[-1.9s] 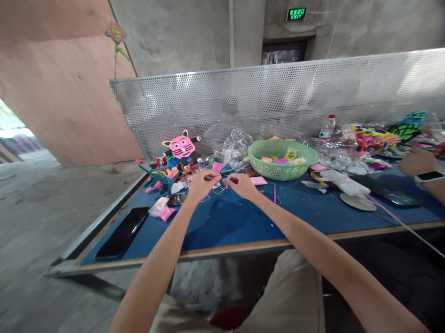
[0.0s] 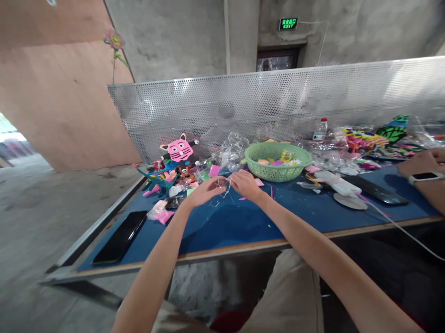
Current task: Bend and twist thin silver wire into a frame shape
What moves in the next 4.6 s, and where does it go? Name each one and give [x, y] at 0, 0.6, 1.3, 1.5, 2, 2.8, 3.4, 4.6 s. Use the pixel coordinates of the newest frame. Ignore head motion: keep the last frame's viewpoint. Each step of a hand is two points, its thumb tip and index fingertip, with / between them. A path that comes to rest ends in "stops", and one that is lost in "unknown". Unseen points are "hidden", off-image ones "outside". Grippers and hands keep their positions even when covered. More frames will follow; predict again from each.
left hand: [225, 189]/[229, 182] [226, 184]/[224, 184] [223, 181]/[224, 179] [222, 181]/[223, 179] [222, 182]/[223, 180] [221, 181]/[222, 181] [220, 181]/[222, 182] [212, 179]/[213, 180]
right hand: [227, 179]/[229, 184] [228, 181]/[226, 186] [227, 183]/[225, 185] [227, 185]/[225, 185] [226, 185]/[223, 184] [223, 186]/[224, 186] [221, 186]/[221, 187] [240, 170]/[234, 170]

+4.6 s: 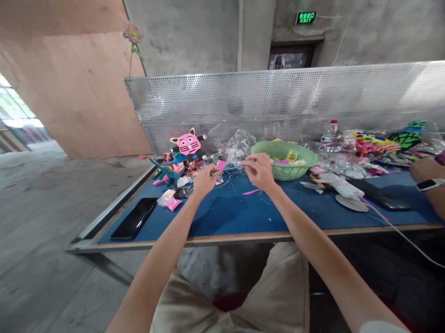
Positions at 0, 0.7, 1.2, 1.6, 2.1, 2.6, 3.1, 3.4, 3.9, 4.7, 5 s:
thin silver wire: [227, 177] [223, 186] [223, 188] [223, 188] [222, 187] [224, 185] [225, 188] [227, 188] [224, 194] [227, 197] [229, 195]
left hand: [219, 172]/[220, 173] [222, 180]/[223, 180] [222, 182]/[225, 181] [222, 178]/[225, 178] [225, 177]/[224, 175] [225, 177]/[225, 177] [225, 181]/[227, 182] [226, 183]/[229, 182] [228, 189]/[227, 187] [229, 194]/[229, 192] [231, 191]/[231, 190]
right hand: [246, 165]/[240, 165] [227, 190]/[225, 188] [228, 192]/[227, 193] [227, 187]/[224, 188] [228, 184]/[223, 183] [229, 177]/[225, 177] [229, 178]/[227, 180] [231, 175]/[229, 178] [232, 182]/[228, 183] [231, 187]/[230, 189] [232, 186]/[231, 186]

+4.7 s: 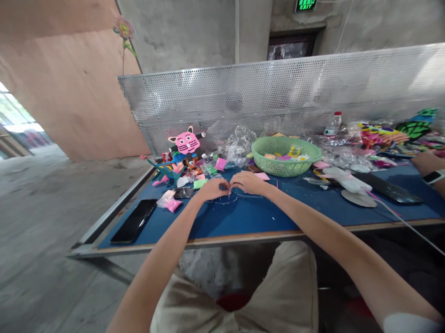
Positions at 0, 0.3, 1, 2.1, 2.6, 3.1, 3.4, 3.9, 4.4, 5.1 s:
thin silver wire: [229, 196] [230, 194] [231, 194] [227, 187] [230, 179] [236, 183] [236, 186] [232, 182] stops
left hand: [230, 193]/[231, 191] [232, 190]/[232, 189] [233, 189]/[233, 188] [229, 175]/[229, 176] [227, 172]/[226, 173] [230, 189]/[227, 172] [228, 185]/[230, 185] [229, 178]/[229, 169] [237, 191]/[235, 176] [235, 192]/[232, 173]
right hand: [232, 187]/[231, 188] [233, 185]/[232, 186] [233, 181]/[234, 185] [230, 181]/[234, 184] [267, 146]/[263, 147] [247, 170]/[242, 167] [246, 180]/[241, 175] [237, 178]/[235, 179] [239, 178]/[239, 183] [236, 177]/[233, 172]

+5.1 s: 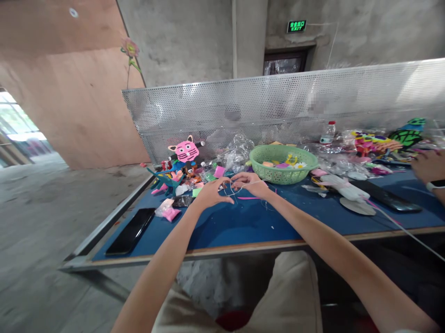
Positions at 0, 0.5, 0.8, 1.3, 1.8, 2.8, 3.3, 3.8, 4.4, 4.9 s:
thin silver wire: [232, 190] [231, 190] [231, 190] [231, 187] [233, 186] [231, 203] [231, 190] stops
left hand: [233, 200]/[230, 181] [233, 195]/[231, 182] [233, 194]/[231, 183] [235, 198]/[230, 180] [237, 199]/[232, 177] [236, 186]/[238, 194] [226, 189]/[233, 183] [229, 185]/[232, 185] [228, 183]/[230, 183] [227, 182]/[230, 182]

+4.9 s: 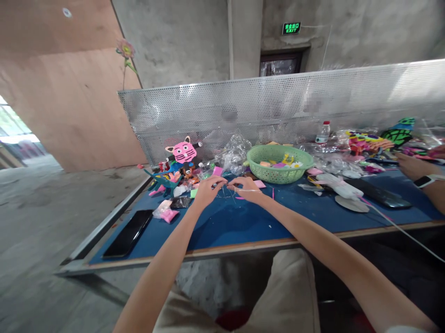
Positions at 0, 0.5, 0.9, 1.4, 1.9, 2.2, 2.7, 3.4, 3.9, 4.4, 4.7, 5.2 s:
thin silver wire: [227, 191] [226, 189] [229, 187] [223, 191] [220, 191] [221, 191] [220, 192] [222, 198] [222, 199] [225, 198] [224, 199] [226, 196]
left hand: [225, 182]/[227, 182] [224, 180]/[225, 183] [221, 182]/[222, 185] [220, 184]/[221, 185] [220, 184]/[221, 184] [219, 185]/[220, 185] [216, 187]/[218, 186] [222, 192]/[221, 193] [220, 193]/[221, 194] [223, 193]/[223, 193] [224, 193]/[223, 193] [225, 192]/[222, 189]
right hand: [228, 186]/[226, 187] [235, 184]/[229, 184] [256, 162]/[250, 161] [232, 188]/[229, 187] [222, 190]/[225, 192] [226, 190]/[224, 191] [224, 187]/[220, 188] [221, 190]/[224, 190] [221, 192]/[224, 191] [224, 187]/[225, 187] [225, 188]/[226, 189] [227, 186]/[228, 190]

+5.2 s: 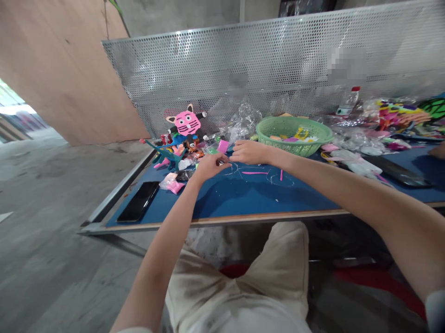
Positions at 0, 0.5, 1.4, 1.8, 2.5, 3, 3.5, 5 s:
left hand: [231, 165]/[228, 163] [229, 162]/[226, 162] [232, 163]/[230, 165] [231, 161]/[231, 160] [233, 160]/[233, 158] [235, 161]/[235, 161] [230, 156]/[230, 157] [228, 158]/[227, 160]
right hand: [234, 159]/[235, 164] [232, 158]/[232, 162] [234, 162]/[235, 166] [233, 159]/[234, 162] [234, 157]/[240, 161] [236, 162]/[235, 166] [243, 162]/[235, 152] [239, 166]/[241, 168]

